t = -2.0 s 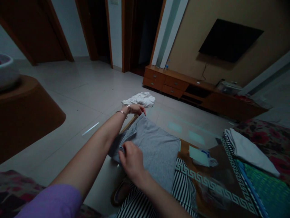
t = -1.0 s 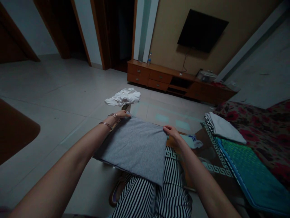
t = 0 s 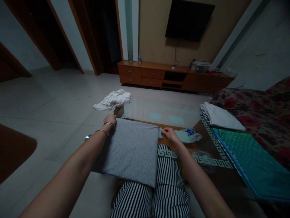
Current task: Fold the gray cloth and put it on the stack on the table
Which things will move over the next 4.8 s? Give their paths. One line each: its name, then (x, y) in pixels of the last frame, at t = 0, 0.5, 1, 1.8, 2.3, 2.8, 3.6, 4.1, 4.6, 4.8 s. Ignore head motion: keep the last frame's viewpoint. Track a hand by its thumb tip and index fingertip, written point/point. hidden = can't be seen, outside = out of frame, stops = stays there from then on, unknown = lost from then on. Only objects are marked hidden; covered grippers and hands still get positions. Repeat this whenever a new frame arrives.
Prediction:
gray cloth: (131, 150) (131, 149) (129, 150) (127, 155) (125, 153) (131, 167) (131, 168) (137, 161) (175, 115) (177, 113)
left hand: (117, 116)/(114, 119) (117, 115)/(113, 120) (113, 119)/(111, 123) (85, 164)/(81, 167) unknown
right hand: (161, 131)/(161, 134) (159, 130)/(159, 134) (160, 125)/(159, 128) (153, 161)/(158, 151) (154, 171)/(158, 157) (165, 191)/(167, 174) (165, 140)/(168, 135) (165, 139)/(167, 137) (195, 116)/(195, 117) (197, 119)/(199, 115)

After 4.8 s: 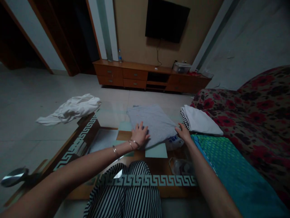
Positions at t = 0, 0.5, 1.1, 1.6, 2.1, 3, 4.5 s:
gray cloth: (153, 124) (153, 117) (164, 116) (165, 119) (166, 117) (167, 120) (162, 129)
left hand: (148, 136)/(146, 128) (151, 133)/(154, 128) (153, 124)/(154, 124) (150, 132)/(151, 132) (149, 125)/(152, 123) (150, 131)/(151, 130) unknown
right hand: (176, 128)/(178, 124) (177, 122)/(174, 121) (183, 126)/(181, 124) (186, 132)/(183, 130) (179, 129)/(179, 126) (188, 134)/(185, 131) (178, 149)/(176, 145)

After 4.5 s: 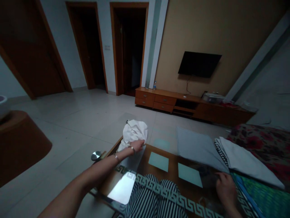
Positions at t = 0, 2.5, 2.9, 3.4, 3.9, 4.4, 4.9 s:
white T-shirt: hidden (164, 174) (162, 217) (161, 211) outside outside outside

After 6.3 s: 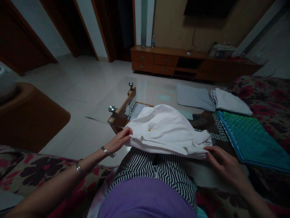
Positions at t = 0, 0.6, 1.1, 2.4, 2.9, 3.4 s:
white T-shirt: (165, 130) (164, 133) (161, 132) (165, 97) (190, 37) (230, 36)
left hand: (132, 137)/(132, 137) (133, 113)/(132, 114) (130, 123)/(130, 122) (132, 60)/(127, 62) unknown
right hand: (207, 155)/(204, 152) (207, 128)/(208, 128) (193, 130)/(193, 131) (254, 78)/(248, 81) unknown

